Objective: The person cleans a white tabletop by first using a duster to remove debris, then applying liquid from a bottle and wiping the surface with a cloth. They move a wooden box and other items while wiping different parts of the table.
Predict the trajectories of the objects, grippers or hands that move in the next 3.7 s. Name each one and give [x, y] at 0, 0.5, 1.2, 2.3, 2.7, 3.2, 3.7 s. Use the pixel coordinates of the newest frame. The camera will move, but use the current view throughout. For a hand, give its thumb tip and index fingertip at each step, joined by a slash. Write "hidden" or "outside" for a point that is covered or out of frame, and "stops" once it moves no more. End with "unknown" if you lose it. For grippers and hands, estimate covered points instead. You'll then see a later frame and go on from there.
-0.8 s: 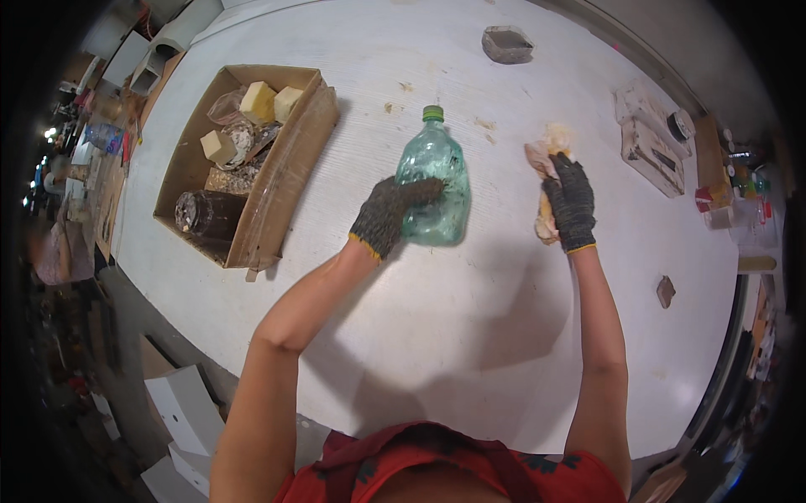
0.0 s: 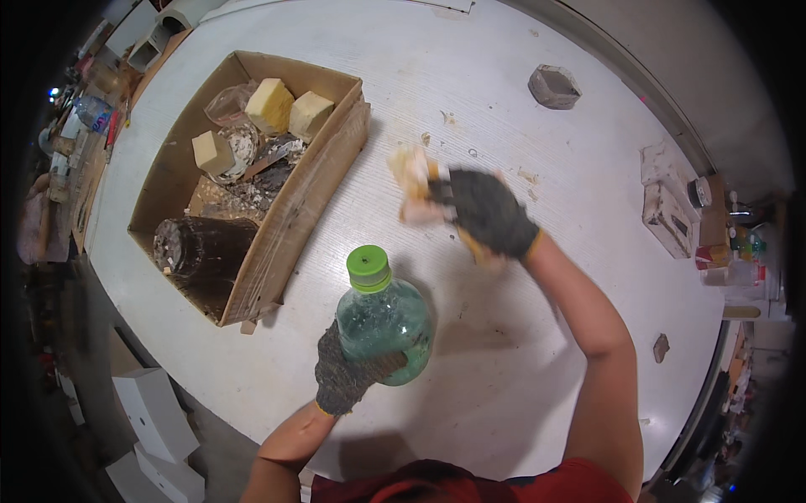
green plastic bottle: [383, 324] [380, 330] [319, 382] [315, 340] [316, 342] [304, 339] [310, 329]
yellow-stained cloth: [431, 199] [437, 74] [489, 110] [588, 349] [517, 375] [539, 387] [709, 417]
left hand: [407, 359]/[380, 315] [406, 369]/[377, 322] [320, 401]/[304, 364] [344, 366]/[316, 335] [342, 365]/[313, 333] [329, 360]/[305, 332] [327, 344]/[310, 322]
right hand: [450, 204]/[431, 186] [422, 72]/[426, 67] [484, 102]/[485, 93] [643, 348]/[613, 327] [599, 342]/[612, 319] [581, 397]/[577, 378] unknown

